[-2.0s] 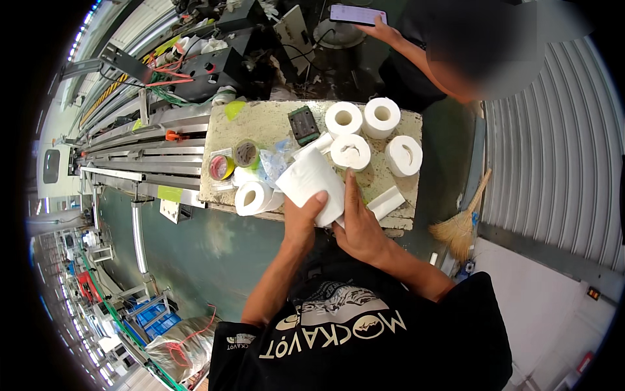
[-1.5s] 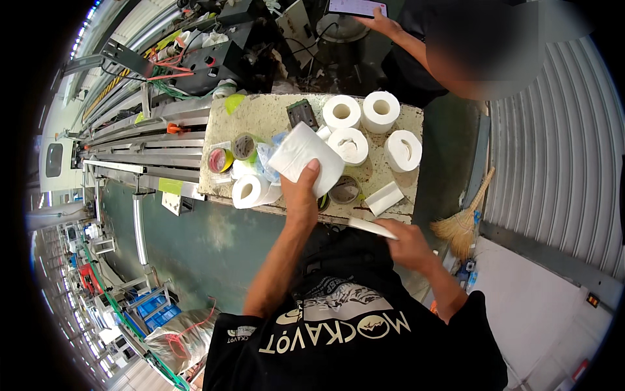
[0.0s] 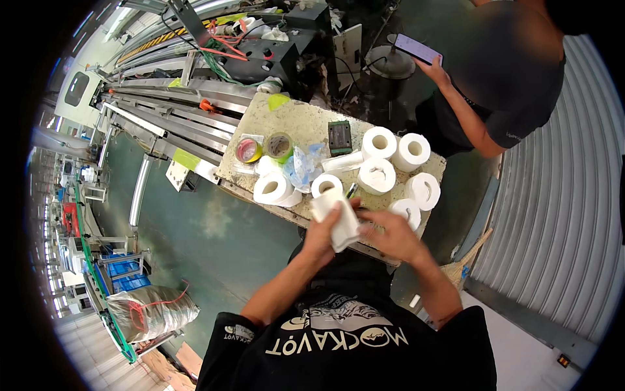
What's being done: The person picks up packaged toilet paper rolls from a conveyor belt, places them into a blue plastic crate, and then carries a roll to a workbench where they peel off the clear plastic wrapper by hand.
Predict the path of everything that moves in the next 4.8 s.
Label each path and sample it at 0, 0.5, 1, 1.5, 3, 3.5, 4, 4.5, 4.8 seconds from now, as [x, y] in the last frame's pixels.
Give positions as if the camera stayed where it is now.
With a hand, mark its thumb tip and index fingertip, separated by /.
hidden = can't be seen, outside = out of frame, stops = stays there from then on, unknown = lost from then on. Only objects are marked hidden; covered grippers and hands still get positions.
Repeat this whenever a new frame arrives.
white toilet paper roll: [411, 152] [415, 152] [432, 181] [410, 189] [318, 200] [314, 187] [284, 165] [284, 177] [291, 191]
flattened white cardboard core: [337, 217] hidden hidden hidden [239, 190] stops
left hand: [342, 206]/[352, 202] [327, 190]/[326, 169] [346, 204]/[343, 166] [343, 197]/[338, 171] [317, 216]/[295, 167] [305, 201]/[285, 169] [278, 174]/[277, 145] [255, 178]/[280, 161] [276, 194]/[291, 173]
right hand: [368, 223]/[371, 205] [420, 163]/[426, 129] [434, 198]/[458, 158] [415, 210]/[436, 167] [321, 235]/[336, 165] [312, 223]/[339, 177] [314, 186]/[342, 132] [330, 163]/[309, 147] [337, 172]/[312, 160]

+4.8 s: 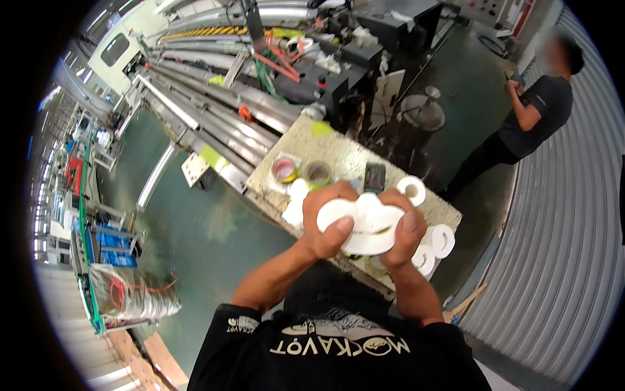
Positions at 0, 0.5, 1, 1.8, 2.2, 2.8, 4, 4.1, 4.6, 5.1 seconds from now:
white toilet paper roll: [360, 225] [372, 232] [368, 231] [380, 246] [376, 213] [370, 198] [370, 220] [372, 218] [353, 189] [367, 189]
left hand: [350, 225]/[355, 208] [371, 239]/[368, 209] [363, 229]/[367, 218] [379, 290]/[392, 196] [386, 259]/[374, 181] [383, 242]/[365, 172] [374, 238]/[365, 188] [374, 238]/[369, 188] [343, 170]/[357, 172] [365, 167]/[374, 171]
right hand: [406, 217]/[378, 202] [422, 230]/[384, 205] [420, 231]/[379, 213] [423, 213]/[390, 174] [363, 260]/[387, 188] [355, 244]/[376, 181] [382, 218]/[374, 191] [383, 216]/[377, 192] [376, 229]/[385, 217] [390, 233]/[392, 216]

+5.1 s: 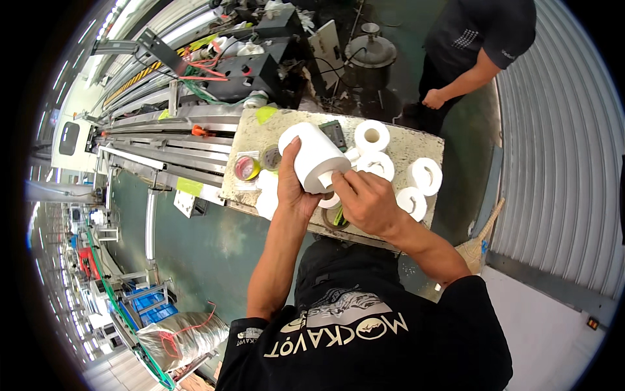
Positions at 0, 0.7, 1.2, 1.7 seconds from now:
white toilet paper roll: [313, 156] [417, 128] [408, 141] [393, 148]
flattened white cardboard core: [327, 180] [465, 219] [459, 209] [292, 217]
left hand: [293, 137]/[312, 135] [422, 150]/[405, 111] [416, 161]/[392, 124] [290, 208]/[298, 200]
right hand: [348, 195]/[341, 177] [468, 234]/[468, 231] [466, 224]/[465, 223] [324, 217]/[319, 203]

